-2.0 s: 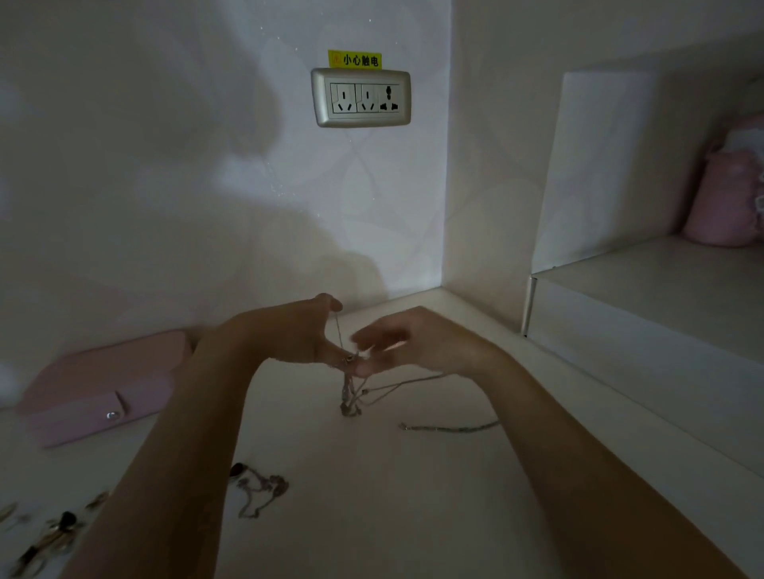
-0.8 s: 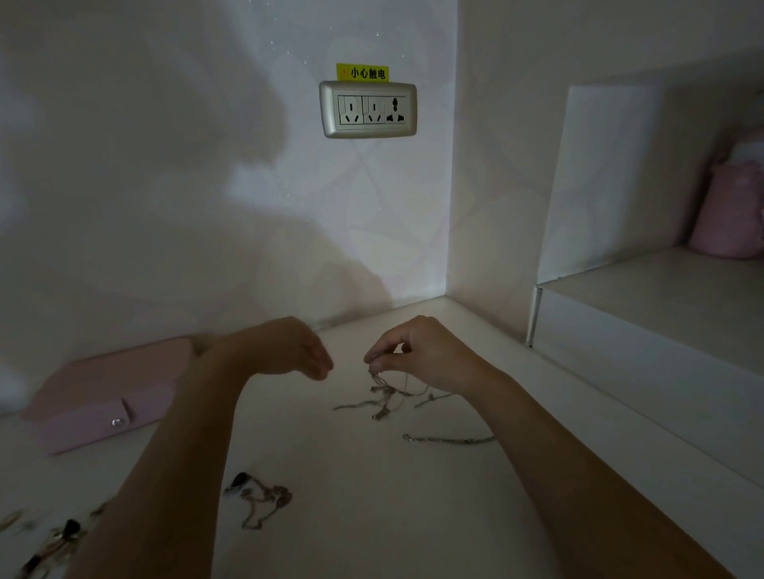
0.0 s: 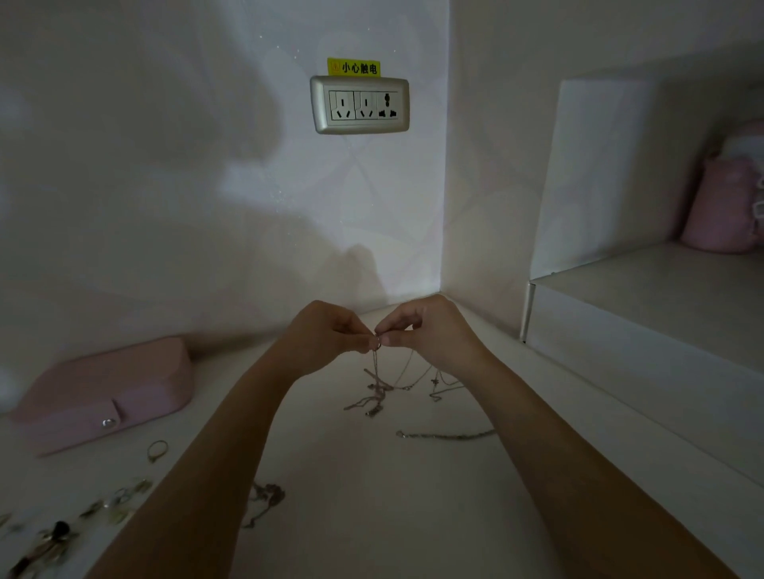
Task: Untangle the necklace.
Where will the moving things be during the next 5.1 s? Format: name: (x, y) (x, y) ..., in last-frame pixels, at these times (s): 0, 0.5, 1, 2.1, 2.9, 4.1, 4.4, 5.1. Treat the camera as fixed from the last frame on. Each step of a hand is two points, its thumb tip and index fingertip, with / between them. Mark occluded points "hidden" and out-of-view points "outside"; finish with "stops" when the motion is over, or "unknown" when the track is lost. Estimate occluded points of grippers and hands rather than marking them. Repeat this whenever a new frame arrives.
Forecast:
tangled thin chain necklace with charms: (377, 365) (388, 362) (395, 364) (414, 359) (414, 337) (426, 343) (421, 362) (408, 343)
left hand: (378, 341)/(373, 344) (375, 332)/(374, 337) (381, 336)/(376, 337) (396, 309)/(400, 317) (393, 298)/(397, 294) (383, 300)/(388, 307) (403, 315)/(414, 308) (357, 268)/(351, 295)
right hand: (378, 340)/(376, 333) (382, 330)/(378, 331) (391, 334)/(390, 333) (386, 292)/(388, 315) (408, 272)/(413, 284) (439, 253)/(437, 275) (414, 289)/(385, 277) (435, 259)/(441, 281)

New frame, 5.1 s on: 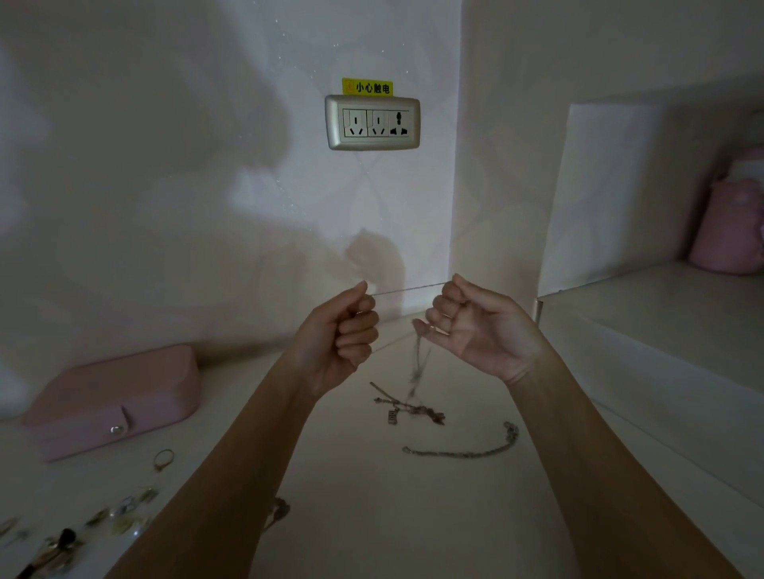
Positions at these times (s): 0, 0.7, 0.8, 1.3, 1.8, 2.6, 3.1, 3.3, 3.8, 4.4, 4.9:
tangled thin chain necklace with charms: (417, 358) (403, 389) (416, 381) (401, 368) (406, 365) (423, 369) (423, 368) (428, 370) (411, 368) (385, 364) (403, 365)
left hand: (367, 283)/(361, 309) (424, 371)/(419, 373) (425, 365)/(424, 370) (396, 347)/(398, 352) (398, 341)/(392, 350) (400, 335)/(397, 335) (397, 324)/(383, 330) (397, 311)/(393, 327) (396, 336)/(389, 346) (386, 348)/(375, 352) (404, 344)/(399, 345)
right hand: (445, 276)/(450, 298) (407, 304)/(395, 316) (409, 303)/(399, 316) (403, 348)/(422, 353) (403, 361)/(409, 357) (398, 343)/(399, 338) (397, 331)/(394, 335) (396, 326)/(395, 336) (397, 333)/(398, 340) (397, 314)/(388, 328) (411, 307)/(403, 319)

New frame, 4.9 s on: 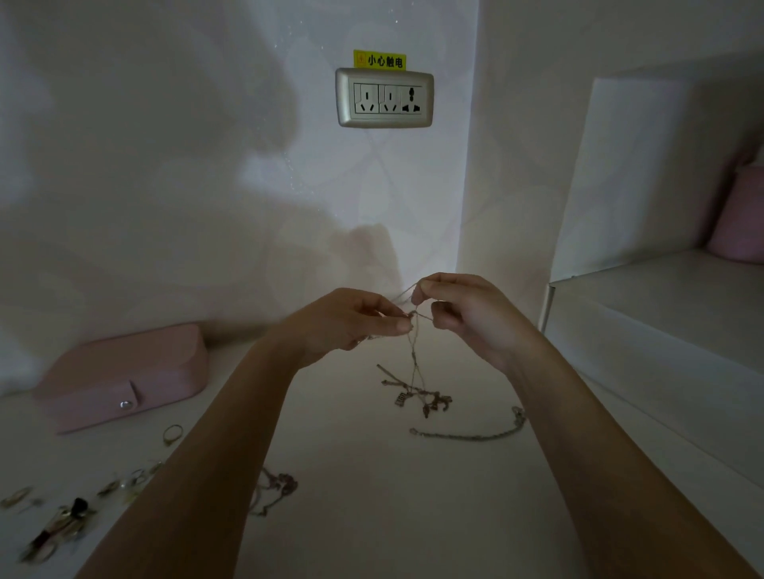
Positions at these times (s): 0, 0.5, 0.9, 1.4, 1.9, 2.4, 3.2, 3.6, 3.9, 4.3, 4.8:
tangled thin chain necklace with charms: (413, 346) (440, 340) (417, 340) (405, 334) (362, 377) (360, 348) (432, 361) (425, 348) (418, 337) (438, 342) (451, 338)
left hand: (415, 326)/(409, 326) (394, 292)/(392, 298) (382, 290)/(398, 310) (383, 264)/(347, 314) (356, 269)/(394, 252) (319, 256)/(359, 239) (388, 344)/(384, 255) (394, 320)/(396, 263) (396, 332)/(404, 299) (418, 320)/(419, 265) (405, 316)/(400, 310)
right hand: (421, 288)/(414, 300) (419, 284)/(411, 296) (419, 314)/(414, 317) (429, 286)/(412, 287) (375, 304)/(355, 317) (364, 331)/(352, 340) (385, 329)/(384, 324) (391, 308)/(387, 310) (411, 283)/(406, 292) (420, 269)/(409, 282) (425, 286)/(429, 285)

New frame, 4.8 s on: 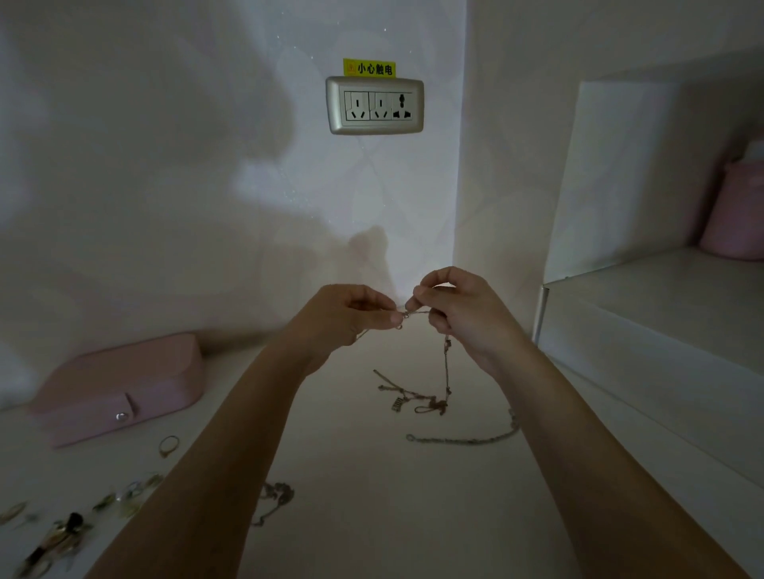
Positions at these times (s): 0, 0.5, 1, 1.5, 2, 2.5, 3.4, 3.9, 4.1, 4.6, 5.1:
tangled thin chain necklace with charms: (445, 343) (405, 322) (389, 324) (391, 335) (392, 321) (406, 354) (390, 343) (358, 382) (351, 408) (289, 441) (240, 513)
left hand: (399, 321)/(394, 316) (396, 317)/(397, 325) (390, 301)/(388, 323) (396, 315)/(390, 324) (385, 297)/(387, 312) (401, 311)/(391, 326) (405, 322)/(393, 317) (365, 369)/(357, 372) (355, 395)/(350, 408) (288, 456)/(299, 458) (211, 554)/(226, 530)
right hand: (418, 291)/(422, 290) (407, 312)/(395, 307) (396, 308)/(396, 304) (396, 325)/(401, 325) (396, 306)/(387, 307) (398, 307)/(397, 306) (398, 312)/(389, 319) (361, 329)/(356, 341) (338, 346)/(335, 359) (253, 400)/(253, 409) (178, 452)/(189, 467)

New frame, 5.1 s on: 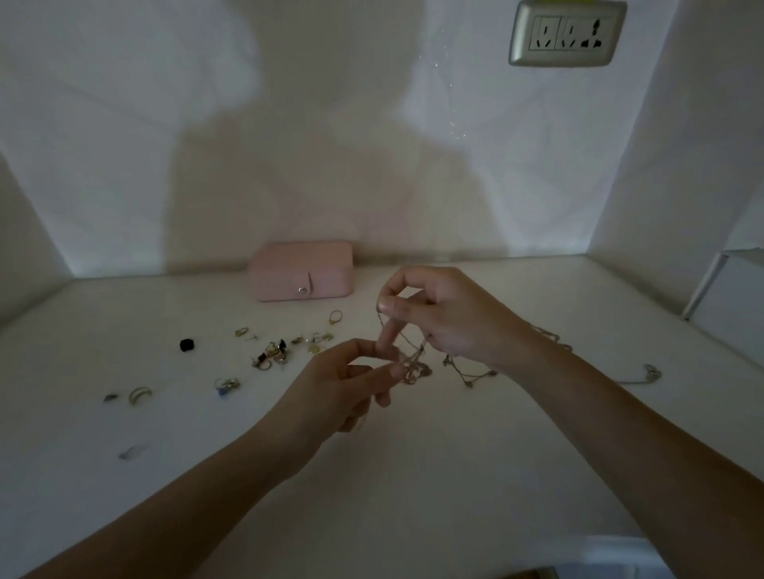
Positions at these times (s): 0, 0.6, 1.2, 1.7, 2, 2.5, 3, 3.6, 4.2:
tangled thin chain necklace with charms: (418, 355) (396, 385) (369, 388) (360, 406) (369, 416) (342, 443) (306, 472) (306, 439) (296, 434)
left hand: (405, 369)/(402, 366) (369, 433)/(353, 438) (379, 439)/(348, 340) (380, 454)/(349, 362) (382, 459)/(354, 371) (312, 426)/(335, 416) (316, 413)/(312, 415) (295, 398)/(323, 389) (291, 389)/(307, 384)
right hand: (381, 301)/(384, 315) (377, 340)/(380, 353) (380, 333)/(383, 342) (391, 348)/(432, 367) (380, 355)/(374, 379) (373, 423)/(313, 381) (321, 357)/(265, 374) (324, 342)/(274, 345) (322, 339)/(342, 330)

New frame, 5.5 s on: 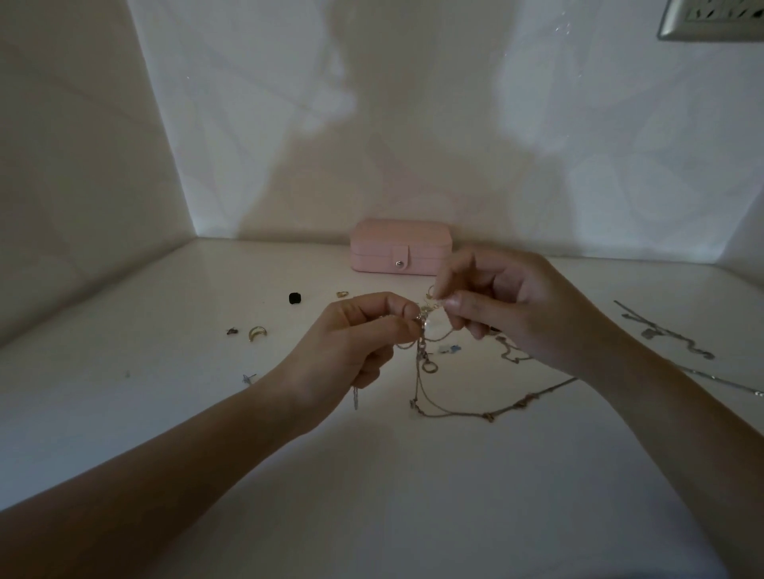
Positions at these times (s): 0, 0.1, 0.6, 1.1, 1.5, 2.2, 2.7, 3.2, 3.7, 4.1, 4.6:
tangled thin chain necklace with charms: (419, 380) (419, 379) (419, 373) (407, 354) (411, 372) (407, 375) (409, 374) (408, 371) (402, 363) (424, 341) (440, 330)
left hand: (417, 333)/(419, 335) (415, 330)/(419, 333) (415, 313)/(410, 319) (395, 309)/(392, 312) (408, 314)/(408, 320) (407, 328)/(409, 342) (413, 317)/(418, 330) (403, 314)/(407, 327) (372, 319)/(368, 325) (401, 319)/(395, 318) (381, 292)/(358, 322)
right hand: (439, 304)/(434, 307) (449, 308)/(429, 324) (415, 319)/(412, 304) (416, 305)/(408, 297) (410, 318)/(402, 301) (405, 329)/(398, 341) (409, 319)/(415, 323) (402, 306)/(402, 318) (459, 256)/(477, 285) (471, 258)/(442, 236) (536, 229)/(466, 201)

